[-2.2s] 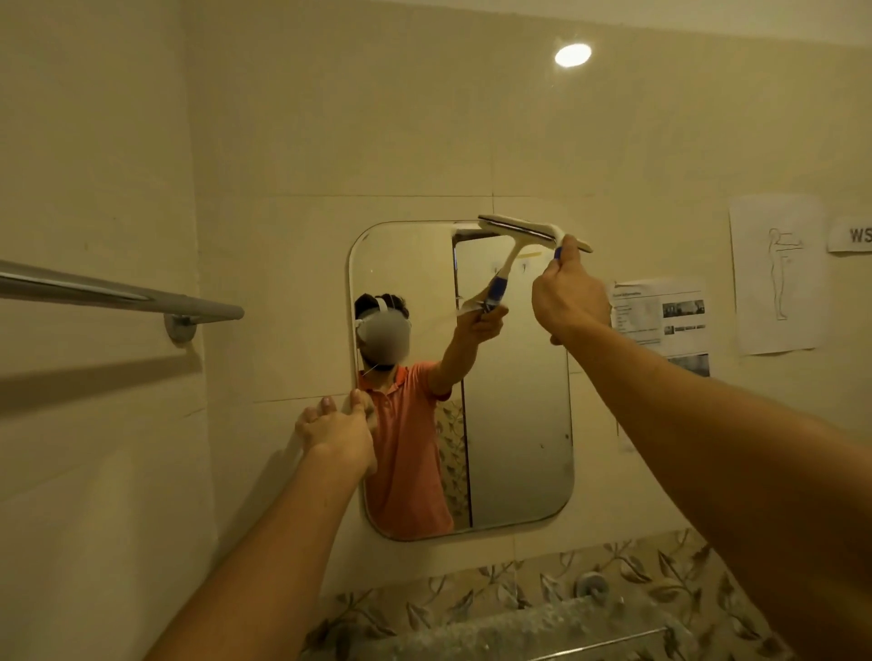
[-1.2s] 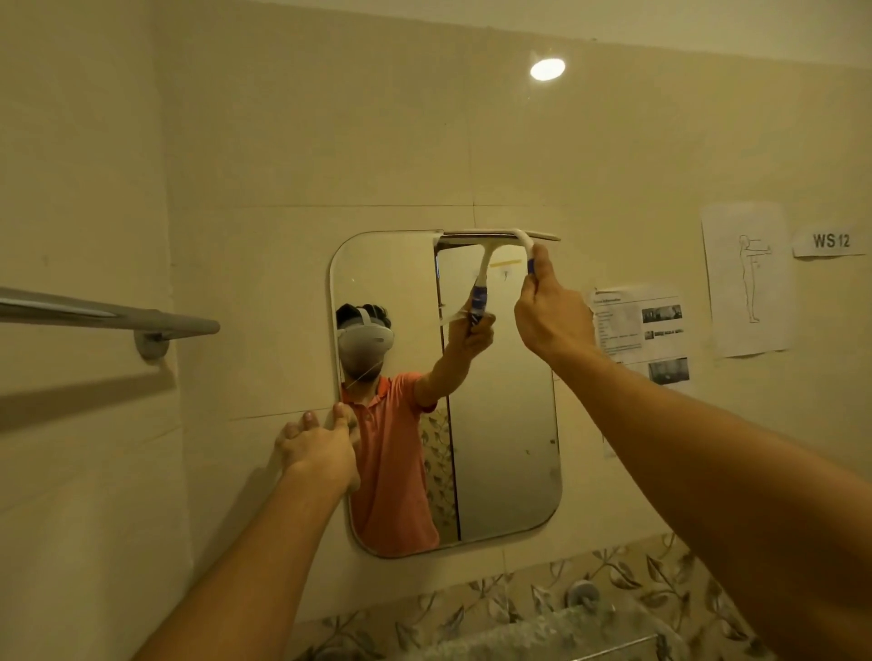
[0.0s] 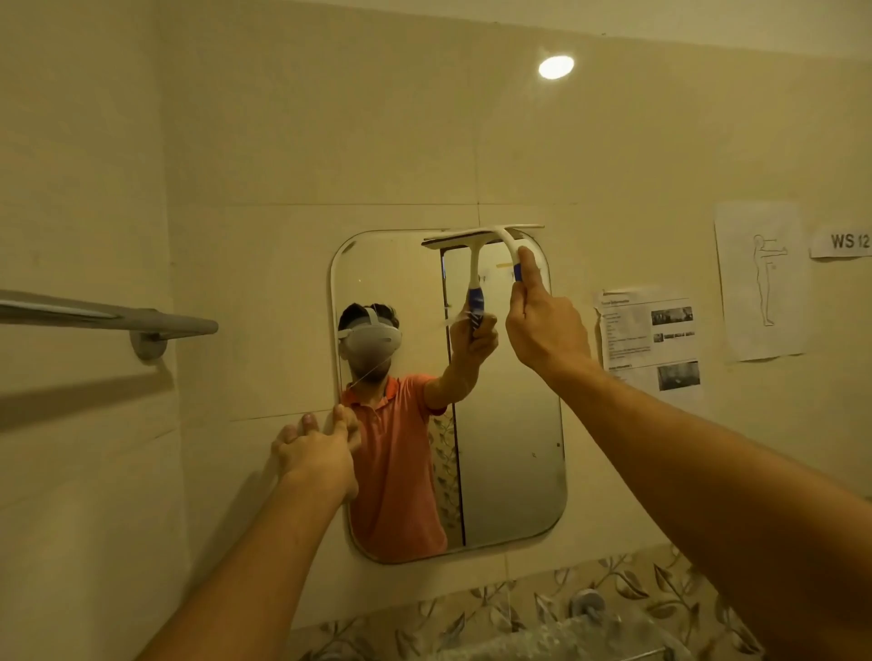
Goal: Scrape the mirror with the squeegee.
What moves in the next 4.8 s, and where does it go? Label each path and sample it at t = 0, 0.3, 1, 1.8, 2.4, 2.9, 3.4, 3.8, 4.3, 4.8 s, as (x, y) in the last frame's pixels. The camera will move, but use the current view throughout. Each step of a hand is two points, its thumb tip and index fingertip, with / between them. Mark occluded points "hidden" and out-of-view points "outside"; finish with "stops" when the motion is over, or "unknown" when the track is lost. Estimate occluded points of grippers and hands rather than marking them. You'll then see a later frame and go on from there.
white squeegee with blue grip: (511, 245) (512, 258) (513, 242) (508, 245) (516, 273) (532, 296) (546, 266) (547, 315) (547, 288) (547, 328)
right hand: (516, 288)/(532, 241) (520, 300)/(534, 256) (521, 270)/(530, 228) (517, 277)/(527, 234) (524, 299)/(530, 262) (538, 322)/(541, 285) (547, 289)/(553, 255) (554, 334)/(561, 302) (543, 319)/(561, 282) (549, 347)/(558, 320)

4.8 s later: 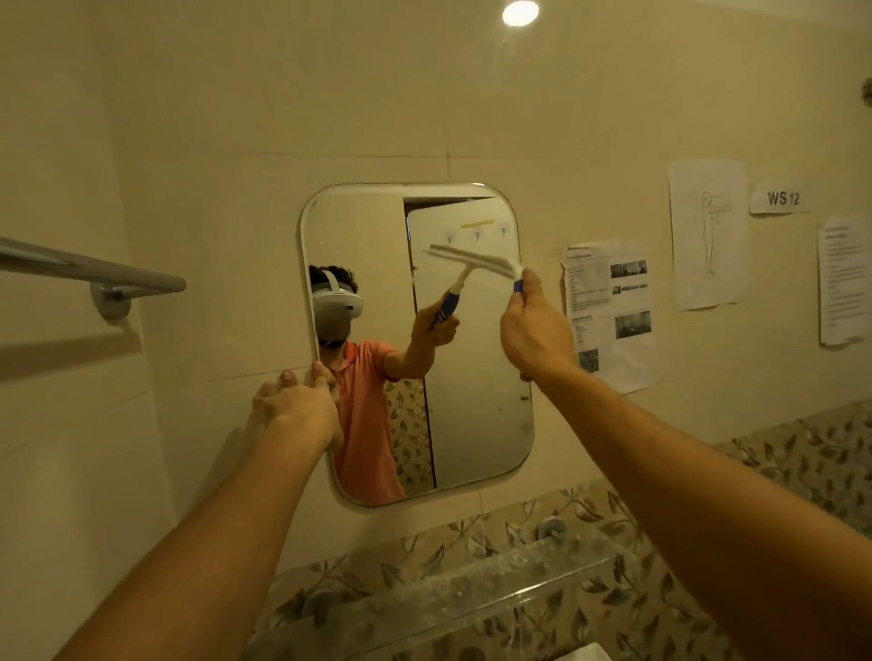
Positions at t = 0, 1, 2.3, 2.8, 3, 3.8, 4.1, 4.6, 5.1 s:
white squeegee with blue grip: (515, 273) (498, 228) (476, 224) (517, 202) (515, 231) (503, 326) (529, 236) (503, 313) (489, 372)
right hand: (518, 291)/(525, 266) (509, 252)/(508, 216) (482, 244)/(479, 214) (523, 220)/(522, 202) (511, 256)/(525, 221) (506, 354)/(519, 321) (527, 259)/(542, 232) (490, 351)/(518, 317) (484, 405)/(503, 371)

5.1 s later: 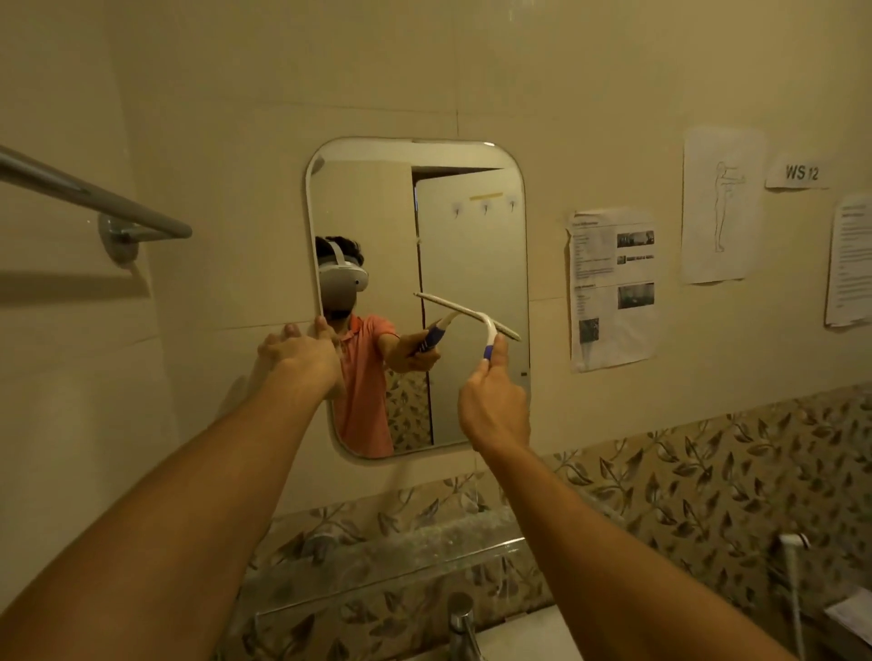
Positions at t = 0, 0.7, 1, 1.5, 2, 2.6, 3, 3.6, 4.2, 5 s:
white squeegee with blue grip: (490, 330) (431, 130) (437, 187) (445, 309) (445, 209) (415, 199) (427, 311) (375, 164) (375, 263) (391, 349)
left hand: (329, 387)/(317, 314) (333, 381)/(317, 312) (331, 386)/(314, 311) (333, 384)/(315, 312) (336, 385)/(317, 312) (332, 381)/(312, 309) (336, 392)/(317, 313) (350, 394)/(312, 311) (328, 386)/(279, 305) (304, 395)/(275, 311)
right hand: (484, 361)/(505, 330) (436, 173)/(443, 117) (439, 237)/(453, 178) (448, 359)/(461, 307) (445, 244)/(455, 199) (410, 254)/(427, 189) (434, 367)/(444, 310) (383, 215)/(389, 150) (375, 324)/(390, 260) (411, 402)/(412, 337)

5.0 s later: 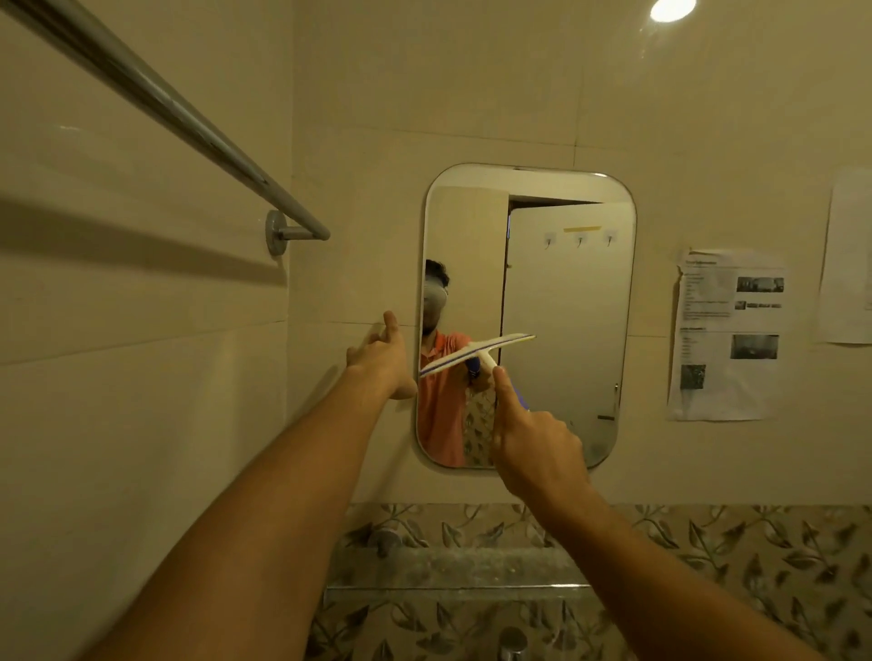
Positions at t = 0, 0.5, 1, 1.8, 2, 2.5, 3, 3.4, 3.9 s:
white squeegee with blue grip: (486, 360) (491, 202) (486, 312) (485, 308) (501, 337) (538, 304) (526, 236) (534, 333) (545, 340)
left hand: (398, 391)/(384, 312) (411, 379)/(393, 308) (391, 386)/(381, 308) (402, 378)/(385, 301) (399, 380)/(389, 304) (414, 377)/(414, 308) (418, 377)/(422, 301) stops
right hand: (499, 415)/(509, 351) (498, 249)/(504, 192) (517, 377)/(507, 318) (524, 356)/(511, 305) (543, 393)/(529, 340) (565, 358)/(568, 304) (533, 295)/(544, 235) (545, 406)/(560, 347) (551, 394)/(563, 344)

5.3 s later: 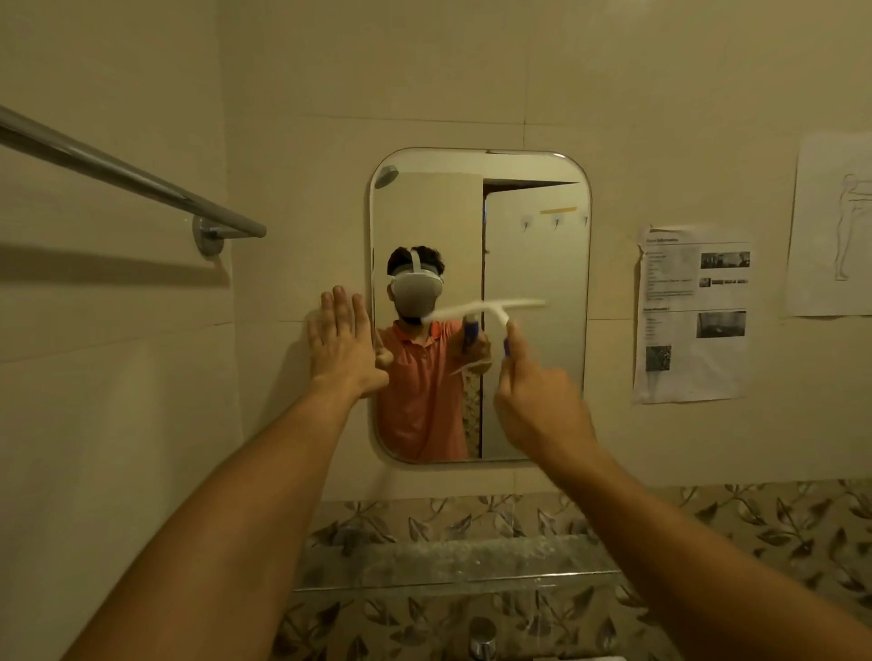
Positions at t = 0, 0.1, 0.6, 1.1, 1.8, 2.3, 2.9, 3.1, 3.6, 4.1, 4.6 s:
white squeegee with blue grip: (500, 315) (510, 252) (517, 243) (504, 368) (602, 191) (563, 282) (525, 380) (519, 397) (555, 160) (505, 237) (491, 351)
left hand: (380, 379)/(350, 296) (382, 370)/(352, 287) (381, 357)/(360, 281) (384, 351)/(364, 279) (378, 338)/(374, 272) (379, 332)/(373, 274) (379, 338)/(375, 276) (382, 336)/(376, 277) (378, 336)/(376, 275) (380, 334)/(374, 272) (377, 347)/(374, 274)
right hand: (506, 356)/(511, 308) (510, 288)/(523, 243) (515, 286)/(532, 235) (501, 418)/(522, 372) (596, 217)/(609, 187) (552, 319)/(579, 279) (510, 425)/(539, 388) (508, 439)/(534, 404) (553, 189)/(567, 146) (502, 286)/(523, 228) (487, 398)/(508, 348)

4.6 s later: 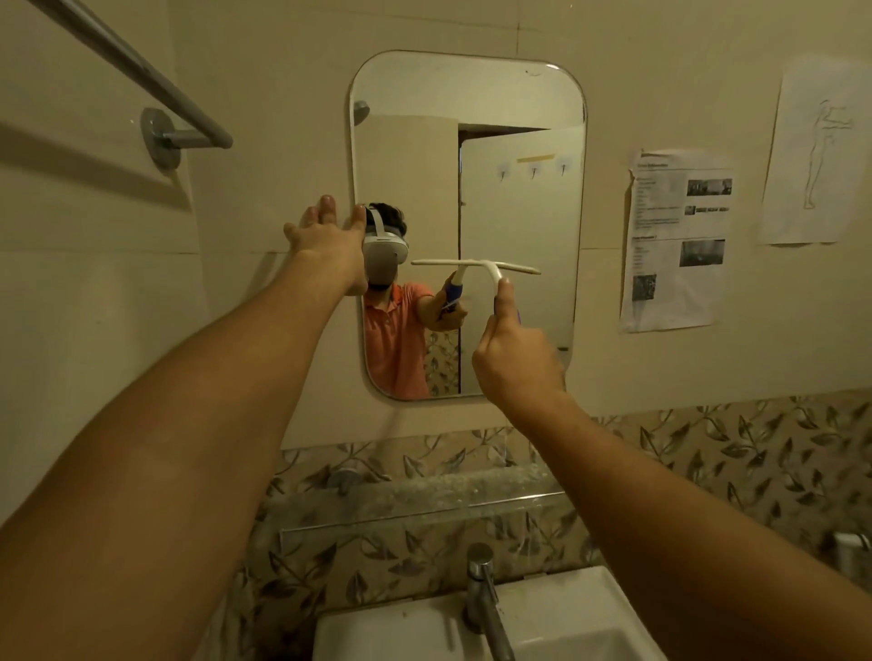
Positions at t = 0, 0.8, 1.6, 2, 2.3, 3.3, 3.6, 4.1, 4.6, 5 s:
white squeegee with blue grip: (495, 274) (498, 291) (446, 143) (447, 270) (455, 332) (414, 327) (453, 342) (492, 357) (461, 92) (464, 157)
left hand: (365, 283)/(357, 202) (367, 281)/(360, 205) (326, 263)/(335, 184) (312, 258)/(341, 183) (322, 255)/(354, 192) (344, 265)/(359, 200) (347, 263)/(357, 197) (349, 273)/(358, 204) (343, 267)/(357, 200) (345, 258)/(355, 197)
right hand: (491, 323)/(512, 271) (502, 341)/(521, 293) (441, 230)/(462, 144) (458, 340)/(468, 273) (477, 408)/(481, 339) (467, 372)/(442, 321) (502, 387)/(489, 340) (526, 411)/(528, 354) (475, 142)/(472, 79) (469, 229)/(481, 152)

